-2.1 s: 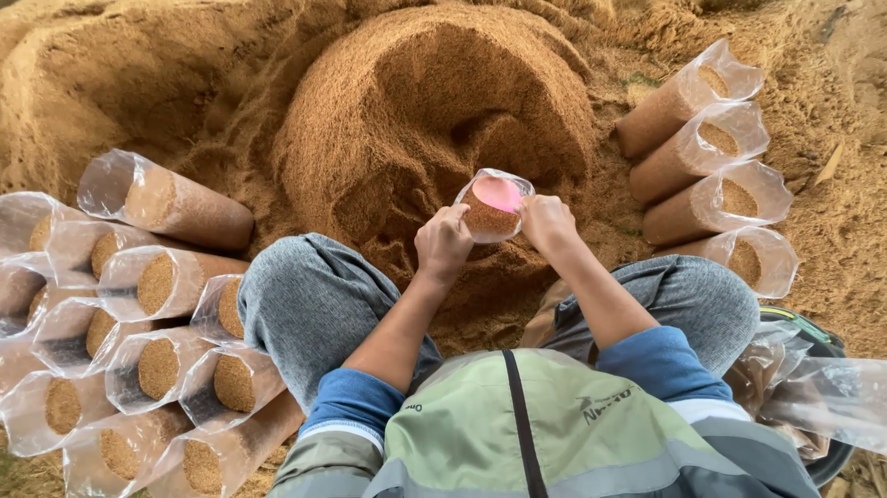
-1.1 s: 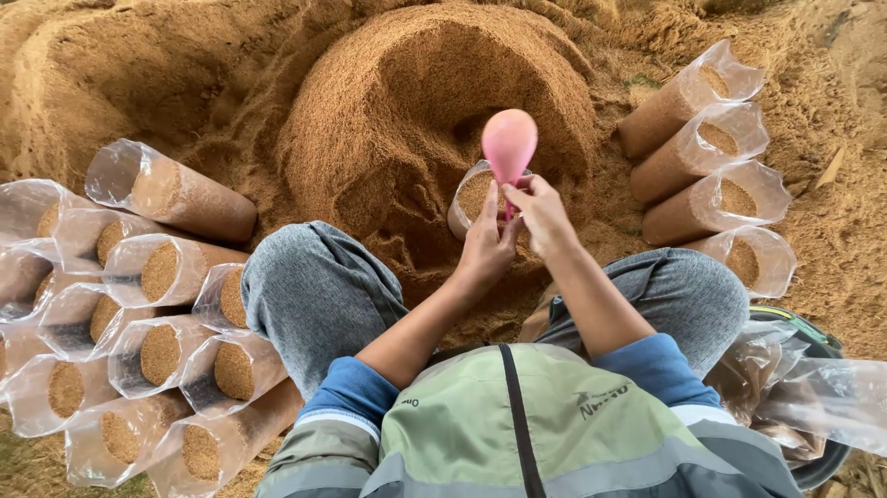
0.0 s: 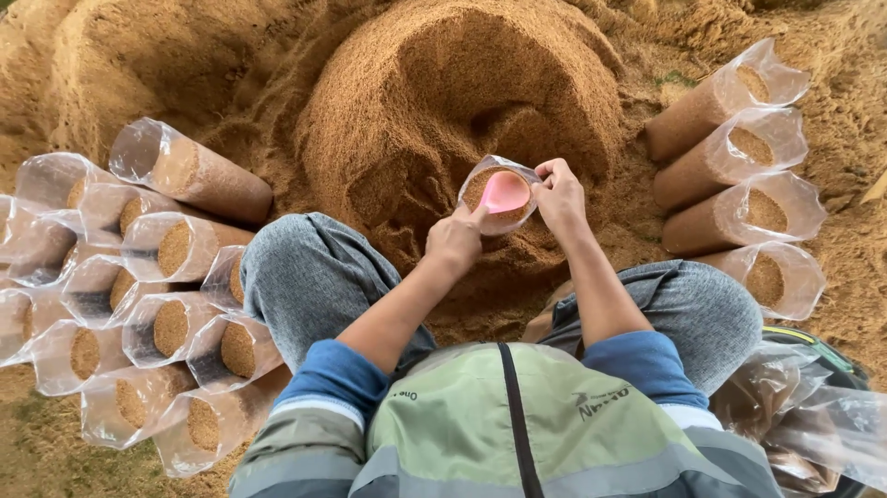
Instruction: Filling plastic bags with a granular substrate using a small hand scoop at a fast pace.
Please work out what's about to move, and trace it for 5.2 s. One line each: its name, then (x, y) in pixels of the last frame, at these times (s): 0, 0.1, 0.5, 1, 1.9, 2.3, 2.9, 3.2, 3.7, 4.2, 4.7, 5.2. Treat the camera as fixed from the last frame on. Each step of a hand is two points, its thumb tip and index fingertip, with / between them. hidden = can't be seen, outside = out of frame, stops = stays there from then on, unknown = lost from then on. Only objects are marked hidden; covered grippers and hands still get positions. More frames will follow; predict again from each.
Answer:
pink plastic scoop: (502, 195) (502, 199) (501, 206) (495, 209) (524, 150) (521, 202) (512, 194) (514, 199) (533, 146) (507, 134) (640, 12) (713, 11)
clear plastic substrate bag: (498, 198) (498, 196) (500, 198) (500, 198) (492, 193) (496, 193) (501, 195) (503, 197) (498, 197) (500, 197) (609, 99) (658, 53)
left hand: (473, 230)/(486, 215) (464, 234)/(482, 221) (452, 228)/(477, 219) (442, 221)/(471, 216) (508, 220)/(506, 183) (499, 228)/(495, 228) (499, 230)/(495, 233) (503, 228)/(497, 230) (484, 198)/(450, 168) (469, 182)/(470, 176) (480, 154)/(471, 140) (447, 153)/(445, 147)
right hand: (537, 189)/(537, 175) (538, 187)/(536, 172) (538, 191)/(537, 175) (536, 190)/(534, 175) (531, 180)/(529, 182) (549, 186)/(537, 185) (534, 195)/(527, 187) (536, 208)/(535, 204) (522, 186)/(544, 175) (531, 170)/(529, 167) (662, 61)/(657, 51) (716, 38)/(711, 22)

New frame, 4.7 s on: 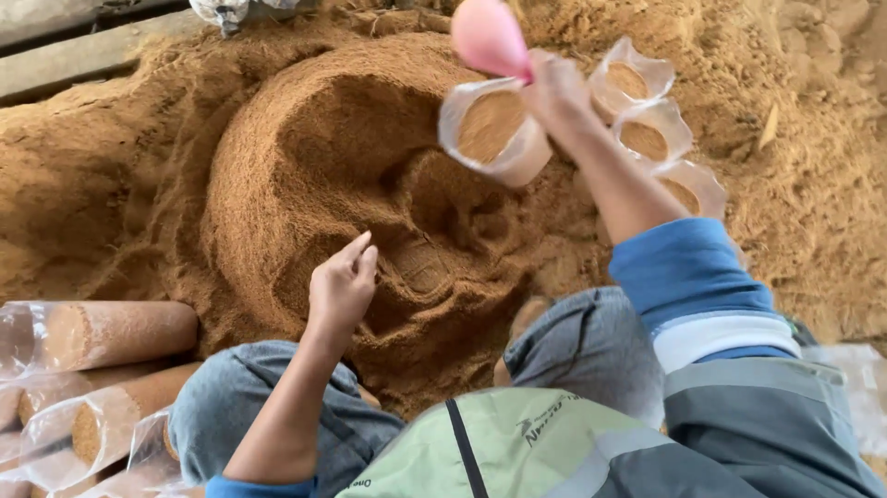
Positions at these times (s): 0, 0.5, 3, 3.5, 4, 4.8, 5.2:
pink plastic scoop: (495, 41) (577, 0) hidden hidden hidden outside outside
clear plastic substrate bag: (496, 133) (536, 49) (580, 49) (578, 49) (552, 54) stops
left hand: (372, 254)/(361, 236) (346, 249)/(344, 239) (558, 58)/(562, 70) (555, 65)/(558, 76) (449, 108)/(449, 111) (193, 273)/(177, 261) (161, 263)/(147, 256)
right hand: (533, 84)/(526, 73) (588, 26)/(579, 11) unknown

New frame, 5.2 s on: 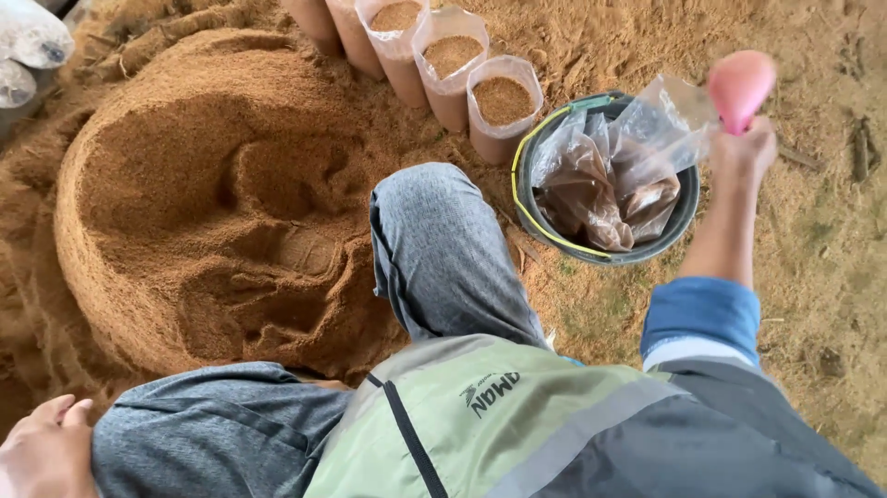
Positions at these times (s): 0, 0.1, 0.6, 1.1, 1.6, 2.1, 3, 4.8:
pink plastic scoop: (740, 93) (764, 72) (615, 124) outside (274, 147) (266, 196) (260, 216) hidden
clear plastic substrate bag: hidden hidden (588, 173) (363, 48) (256, 255) (262, 264) (266, 281) (156, 319)
left hand: (81, 402)/(66, 403) (73, 403)/(62, 404) (167, 352)/(160, 349) (266, 266)/(230, 228) (229, 282)/(222, 262) (220, 272)/(232, 263) (243, 287)/(197, 247) (179, 329)/(160, 295)
right hand: (721, 132)/(732, 118) (730, 119)/(751, 97) (599, 158)/(606, 149) (425, 44)/(423, 33) (260, 203)/(258, 185) (297, 231)/(298, 213) (279, 238)/(289, 217) (355, 235)/(357, 231)

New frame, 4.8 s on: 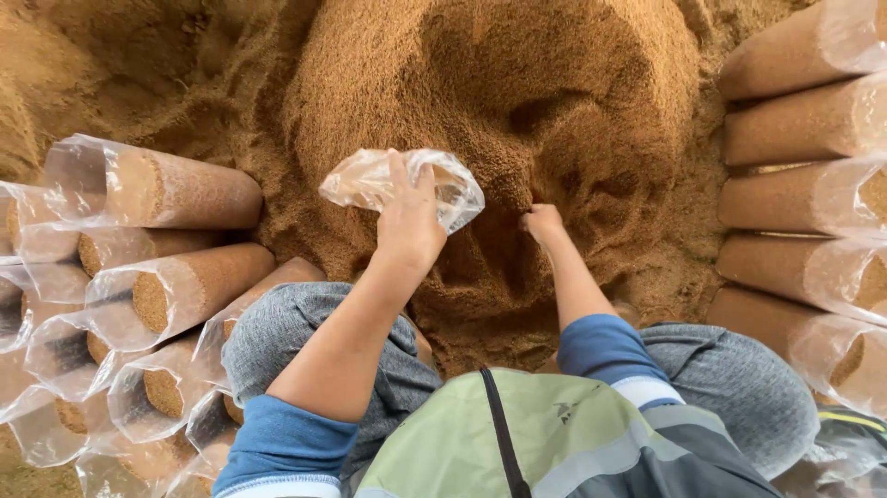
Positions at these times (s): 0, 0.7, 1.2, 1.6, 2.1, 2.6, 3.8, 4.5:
pink plastic scoop: hidden (536, 177) (492, 197) (580, 193) (565, 185) (548, 175) hidden (547, 179)
clear plastic substrate bag: (402, 187) (399, 196) (420, 202) (425, 190) (427, 192) (417, 197) (435, 195) (422, 201)
left hand: (416, 224)/(424, 166) (440, 206)/(431, 167) (477, 227)/(471, 164) (457, 212)/(447, 156) (458, 212)/(451, 168) (474, 218)/(460, 167) (467, 211)/(438, 160) (465, 218)/(451, 163)
right hand: (529, 216)/(531, 211) (571, 216)/(564, 204) (515, 222)/(514, 208) (596, 217)/(597, 213) (534, 229)/(533, 220) (582, 209)/(574, 199) (524, 242)/(523, 242) (581, 210)/(575, 199)

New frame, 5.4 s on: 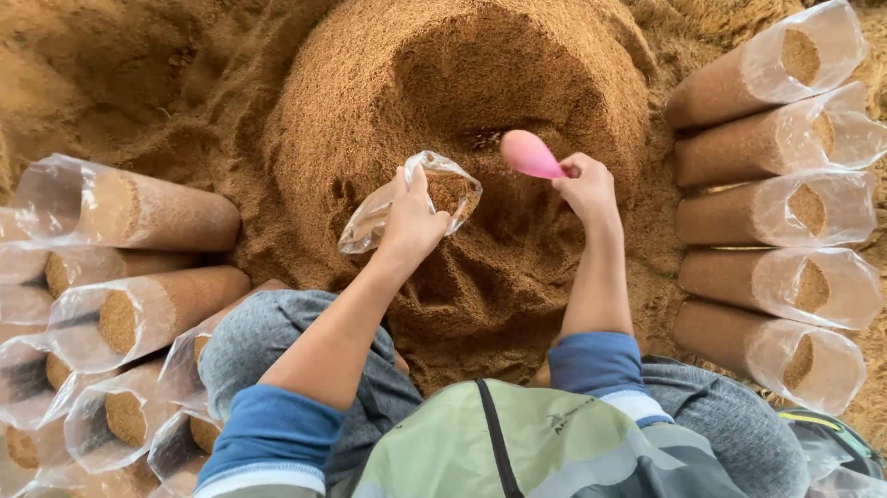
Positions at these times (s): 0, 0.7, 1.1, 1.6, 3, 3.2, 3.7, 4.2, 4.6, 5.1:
pink plastic scoop: (535, 158) (500, 197) (523, 171) (468, 184) (525, 179) (492, 190) (513, 157) (512, 177) (512, 190) (480, 175)
clear plastic substrate bag: (409, 203) (411, 198) (402, 206) (402, 209) (406, 208) (401, 210) (409, 202) (424, 193) (416, 201) (393, 210)
left hand: (439, 215)/(417, 165) (446, 215)/(427, 167) (449, 218)/(434, 170) (452, 219)/(427, 166) (446, 221)/(432, 170) (450, 221)/(437, 171) (441, 216)/(416, 162) (447, 214)/(423, 163) stops
right hand: (556, 186)/(557, 174) (518, 228)/(516, 214) (558, 202)/(553, 190) (495, 201)/(490, 187) (561, 204)/(556, 192) (526, 210)/(515, 199) (537, 184)/(539, 161) (516, 227)/(517, 214) (529, 215)/(526, 201) (513, 203)/(500, 191)

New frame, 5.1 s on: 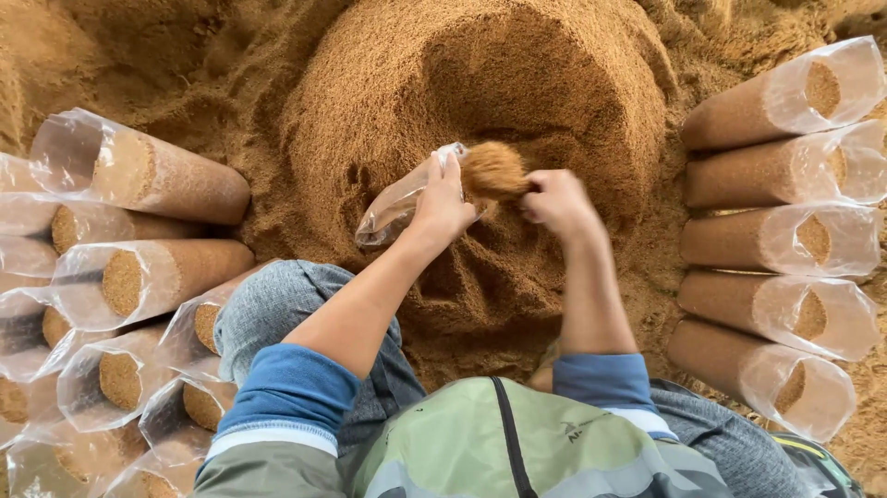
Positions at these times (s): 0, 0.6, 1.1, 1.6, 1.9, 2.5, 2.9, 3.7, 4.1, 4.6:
pink plastic scoop: (499, 174) (560, 185) (513, 212) (529, 166) (470, 177) (634, 208) (662, 290) stops
clear plastic substrate bag: (413, 198) (434, 190) (440, 190) (427, 192) (421, 193) (532, 201) (534, 235) (553, 231) (563, 231) (553, 239)
left hand: (467, 210)/(451, 157) (459, 208)/(437, 152) (462, 208)/(441, 154) (464, 205)/(447, 152) (468, 205)/(446, 153) (533, 216)/(523, 153) (524, 245)/(513, 202) (525, 207)/(525, 196) (533, 213)/(531, 198) (531, 226)/(523, 189)
right hand: (530, 205)/(517, 191) (573, 217)/(573, 208) (512, 245)/(513, 233) (554, 200)/(551, 188) (485, 207)/(485, 190) (630, 198)/(654, 180) (566, 209)/(562, 211) (599, 224)/(605, 221) (619, 228)/(626, 229) (607, 230)/(608, 227)

